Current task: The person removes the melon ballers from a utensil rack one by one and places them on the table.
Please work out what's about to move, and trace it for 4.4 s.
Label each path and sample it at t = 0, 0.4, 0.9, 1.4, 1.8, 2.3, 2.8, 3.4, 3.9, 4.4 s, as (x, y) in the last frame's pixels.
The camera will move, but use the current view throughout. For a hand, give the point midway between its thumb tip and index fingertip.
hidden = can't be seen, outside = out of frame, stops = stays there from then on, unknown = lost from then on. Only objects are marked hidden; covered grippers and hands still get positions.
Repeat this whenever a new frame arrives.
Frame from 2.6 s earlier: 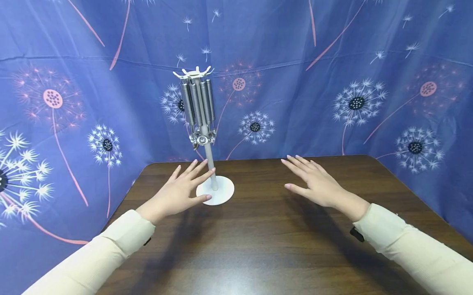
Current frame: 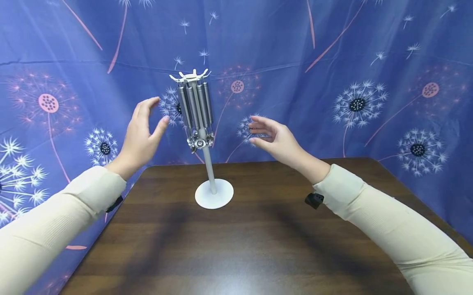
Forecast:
steel melon baller with round scoop: (209, 112) (209, 112) (209, 112) (209, 112) (209, 112) (209, 113) (212, 107) (216, 102) (226, 112) (235, 129)
left hand: (165, 105) (155, 85) (162, 74) (175, 72) (181, 73) (181, 69) (179, 71) (178, 73) stops
right hand: (254, 127) (249, 119) (239, 105) (226, 104) (219, 101) (211, 103) (214, 101) (217, 98) (227, 108) (236, 125)

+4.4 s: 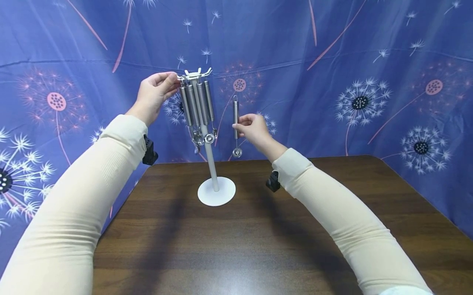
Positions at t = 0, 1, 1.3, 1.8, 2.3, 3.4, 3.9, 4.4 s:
steel melon baller with round scoop: (236, 126) (231, 165) (228, 173) (222, 189) (219, 202) (216, 226) (215, 229) (214, 231)
right hand: (238, 123) (234, 161) (230, 169) (224, 184) (221, 198) (218, 223) (217, 226) (217, 227)

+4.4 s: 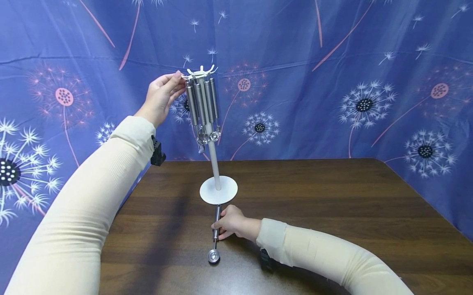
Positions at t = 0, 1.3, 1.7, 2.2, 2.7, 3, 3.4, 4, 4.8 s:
steel melon baller with oval scoop: hidden hidden hidden hidden hidden hidden (215, 106) (214, 106) (226, 101)
right hand: (219, 226) (227, 207) (229, 192) (230, 172) (227, 131) (229, 114) (223, 101) (217, 100) (230, 97)

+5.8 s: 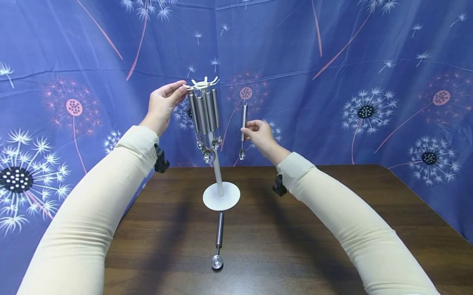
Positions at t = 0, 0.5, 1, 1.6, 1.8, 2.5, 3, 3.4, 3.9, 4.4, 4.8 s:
steel melon baller with oval scoop: (244, 130) (245, 142) (240, 164) (238, 177) (235, 187) (233, 211) (234, 225) (231, 235) stops
right hand: (247, 126) (248, 141) (244, 162) (241, 176) (240, 184) (236, 208) (237, 221) (235, 231) (234, 232) (235, 233) (236, 229)

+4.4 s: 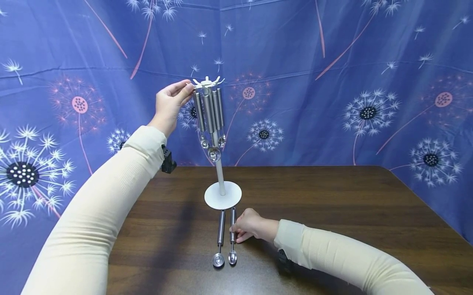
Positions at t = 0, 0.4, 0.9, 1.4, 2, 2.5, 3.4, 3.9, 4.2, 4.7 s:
steel melon baller with round scoop: hidden hidden hidden hidden hidden hidden (221, 113) (225, 109) (228, 106) (237, 113)
right hand: (236, 232) (238, 227) (241, 217) (242, 196) (239, 155) (236, 119) (224, 108) (227, 104) (230, 102) (240, 110)

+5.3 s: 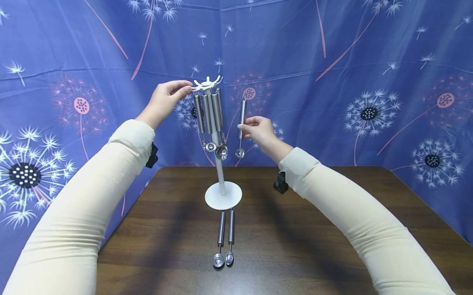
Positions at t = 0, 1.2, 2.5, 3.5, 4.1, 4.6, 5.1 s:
steel melon baller with round scoop: (242, 127) (240, 160) (248, 200) (246, 230) (243, 233) stops
right hand: (244, 124) (243, 157) (252, 198) (248, 228) (245, 232) stops

